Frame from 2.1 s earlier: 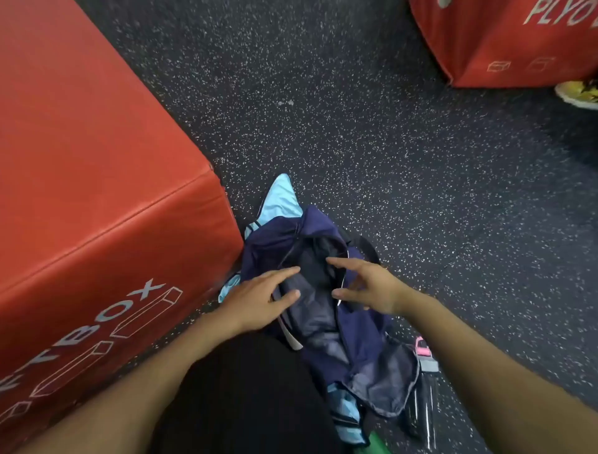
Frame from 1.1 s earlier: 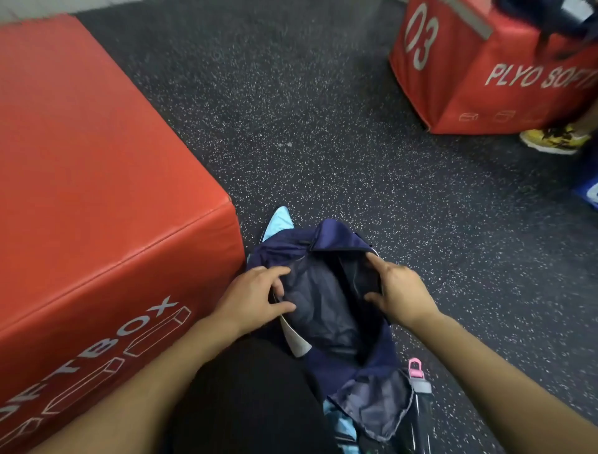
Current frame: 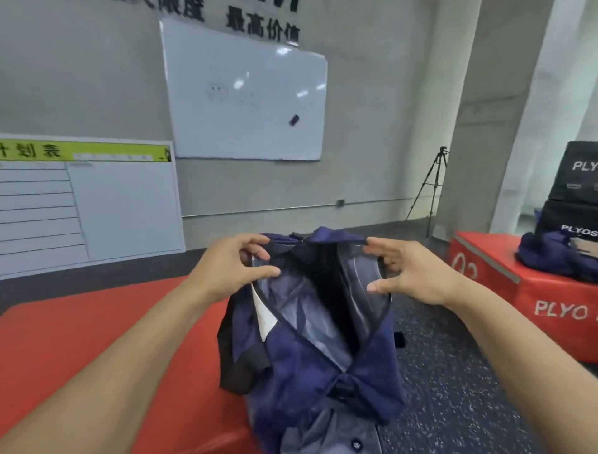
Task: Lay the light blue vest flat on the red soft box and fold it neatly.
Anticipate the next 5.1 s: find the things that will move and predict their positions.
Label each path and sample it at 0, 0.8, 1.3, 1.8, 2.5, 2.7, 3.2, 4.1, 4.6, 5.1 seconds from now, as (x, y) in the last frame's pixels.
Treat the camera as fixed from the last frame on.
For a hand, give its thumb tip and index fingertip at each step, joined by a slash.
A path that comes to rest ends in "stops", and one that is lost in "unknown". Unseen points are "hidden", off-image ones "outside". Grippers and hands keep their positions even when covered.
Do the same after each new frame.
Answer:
navy blue duffel bag: (316, 337) outside outside outside outside outside outside stops
left hand: (279, 272)/(272, 245) outside outside outside outside outside (43, 360)/(43, 320) outside/(343, 416) outside/(330, 428) outside/(319, 428)
right hand: (370, 294)/(367, 240) (22, 268)/(32, 222) outside outside outside outside (87, 373)/(86, 317) outside/(360, 453) outside outside

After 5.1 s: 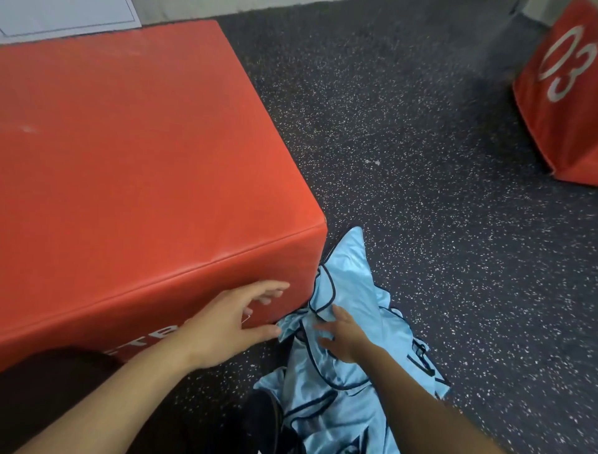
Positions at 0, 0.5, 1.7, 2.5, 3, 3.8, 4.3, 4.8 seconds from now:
light blue vest with black trim: (348, 351) (338, 342) hidden hidden hidden hidden hidden hidden
right hand: (318, 339)/(312, 322) (353, 307)/(346, 295) unknown

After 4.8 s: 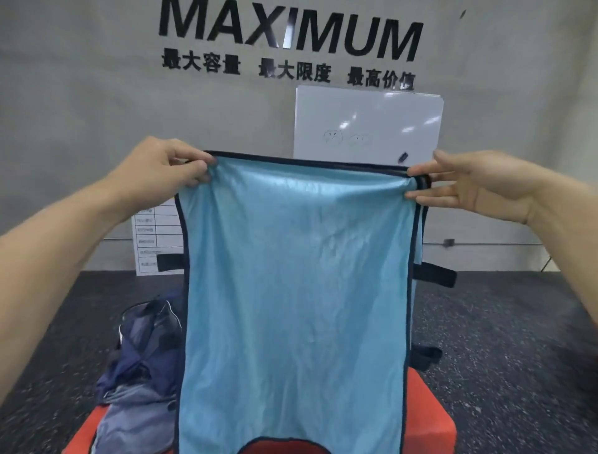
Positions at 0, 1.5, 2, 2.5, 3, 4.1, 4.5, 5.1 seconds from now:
light blue vest with black trim: (299, 309) (307, 311) (303, 370) (300, 381) stops
left hand: (204, 166)/(216, 162) (249, 316)/(259, 309) (249, 400)/(242, 417) (286, 363)/(283, 354) (258, 393)/(241, 377) (272, 390)/(259, 387) (280, 358)/(267, 346) (272, 333)/(264, 321)
right hand: (429, 158)/(411, 177) (373, 313)/(364, 312) (381, 395)/(374, 398) (313, 367)/(310, 360) (358, 381)/(363, 367) (334, 379)/(330, 367) (313, 354)/(315, 344) (312, 333)/(318, 324)

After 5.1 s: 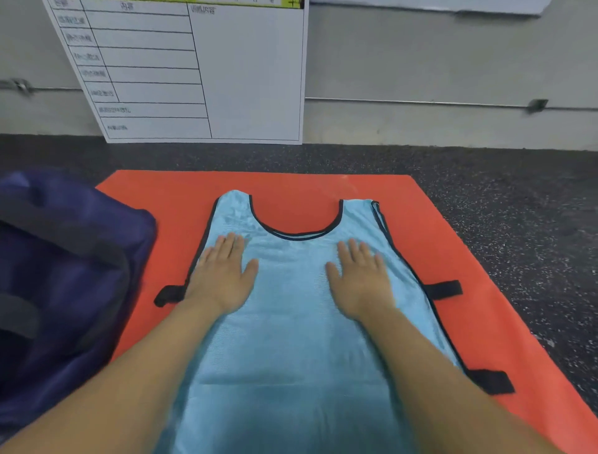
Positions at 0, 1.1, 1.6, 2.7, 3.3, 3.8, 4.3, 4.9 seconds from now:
light blue vest with black trim: (294, 337) (294, 337) (294, 337) (294, 337) (305, 320) (310, 312) (308, 307) (310, 319)
left hand: (253, 259)/(239, 234) (249, 355)/(231, 333) outside/(252, 409) outside (139, 393)/(150, 404) (153, 353)/(177, 346) (175, 362)/(193, 345) (170, 380)/(190, 346)
right hand: (332, 264)/(343, 242) (357, 323)/(370, 298) (344, 427)/(354, 393) outside (478, 390)/(476, 376) (445, 354)/(449, 310) (460, 368)/(448, 346) (458, 394)/(437, 355)

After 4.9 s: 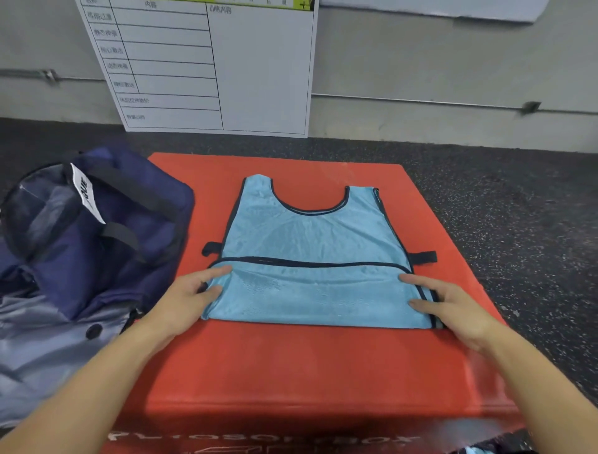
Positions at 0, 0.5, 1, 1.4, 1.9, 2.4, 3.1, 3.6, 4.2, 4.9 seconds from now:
light blue vest with black trim: (313, 265) (313, 294) (313, 327) (312, 307) (308, 274) (309, 276) (306, 272) (306, 272) (306, 272) (322, 275)
left hand: (218, 289)/(230, 269) (205, 335)/(221, 311) (193, 375)/(211, 350) (207, 305)/(220, 282) (218, 236)/(230, 217) (230, 236)/(236, 219) (264, 252)/(250, 231) (254, 261)/(241, 240) (238, 257)/(225, 236) (239, 256)/(229, 232)
right hand: (413, 304)/(401, 280) (426, 344)/(412, 315) (438, 390)/(419, 352) (421, 316)/(410, 285) (395, 248)/(388, 223) (389, 240)/(386, 220) (357, 247)/(365, 230) (353, 260)/(362, 240) (351, 254)/(356, 238) (385, 247)/(395, 234)

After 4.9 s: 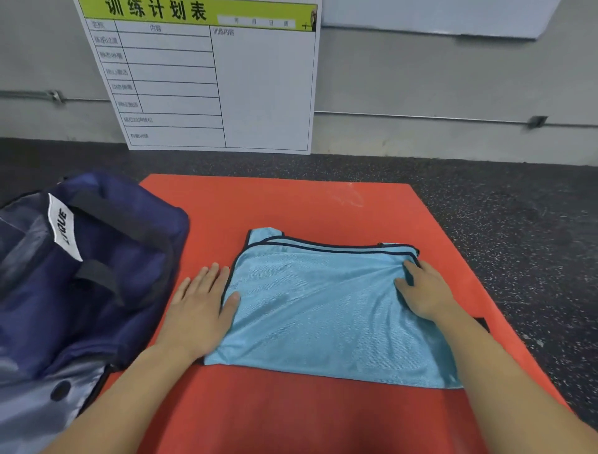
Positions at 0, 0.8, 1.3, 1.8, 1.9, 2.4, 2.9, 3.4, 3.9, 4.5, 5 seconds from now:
light blue vest with black trim: (327, 309) (364, 354) (349, 342) (342, 320) (344, 324) (336, 327) (325, 311) (310, 297) (301, 306) stops
left hand: (233, 294)/(223, 264) (235, 371)/(238, 335) (243, 310)/(234, 288) (239, 270)/(233, 252) (237, 269)/(235, 253) (215, 293)/(225, 277) (196, 292)/(199, 275) (193, 313)/(206, 281) (220, 423)/(243, 354) (177, 453)/(212, 400) (195, 426)/(226, 417)
right hand: (397, 278)/(407, 263) (455, 365)/(473, 377) (342, 367)/(338, 317) (232, 404)/(229, 370) (227, 402)/(234, 373) (218, 334)/(232, 308) (219, 290)/(237, 267) (224, 319)/(236, 293) (348, 401)/(337, 339) (418, 425)/(404, 412) (389, 382)/(374, 379)

